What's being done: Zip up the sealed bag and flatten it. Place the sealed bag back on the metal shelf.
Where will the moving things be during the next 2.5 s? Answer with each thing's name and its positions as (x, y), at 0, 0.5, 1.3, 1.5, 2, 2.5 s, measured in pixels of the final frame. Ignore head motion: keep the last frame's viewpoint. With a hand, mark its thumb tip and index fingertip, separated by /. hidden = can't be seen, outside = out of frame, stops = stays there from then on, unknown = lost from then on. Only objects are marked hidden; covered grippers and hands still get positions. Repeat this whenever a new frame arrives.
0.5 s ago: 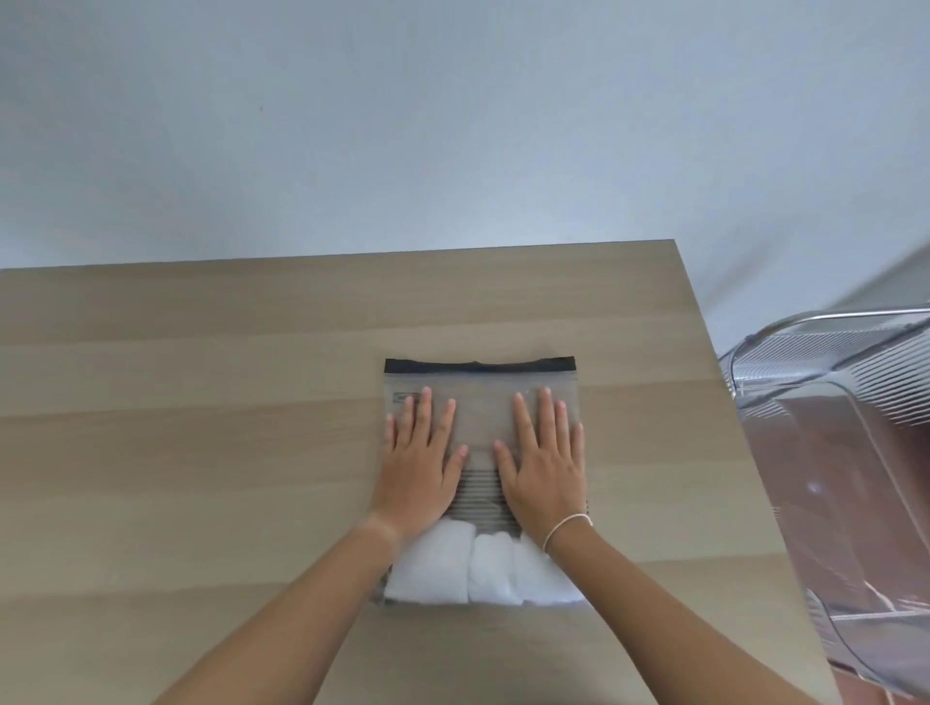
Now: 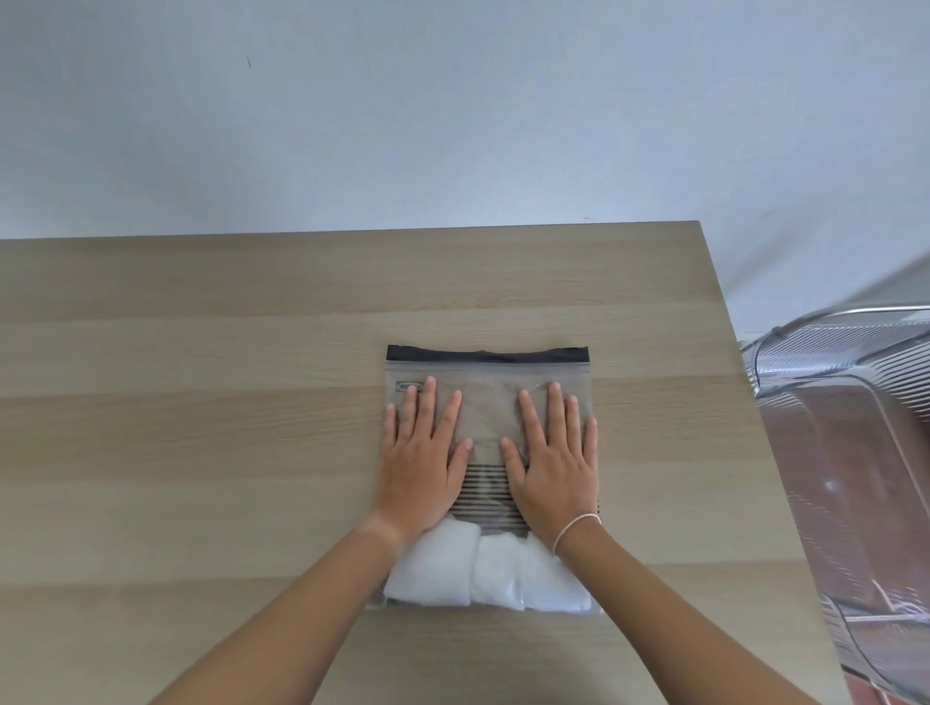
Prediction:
clear zip bag with white folded cloths: (488, 477) (488, 477) (488, 477) (488, 477) (501, 480) (616, 453)
left hand: (465, 436)/(453, 386) (463, 418)/(459, 373) (428, 452)/(426, 402) (424, 465)/(417, 414) (411, 483)/(402, 443) (541, 447)/(535, 397)
right hand: (507, 436)/(530, 388) (496, 421)/(510, 374) (546, 467)/(549, 420) (553, 476)/(563, 423) (605, 558)/(629, 508) (776, 534)/(776, 481)

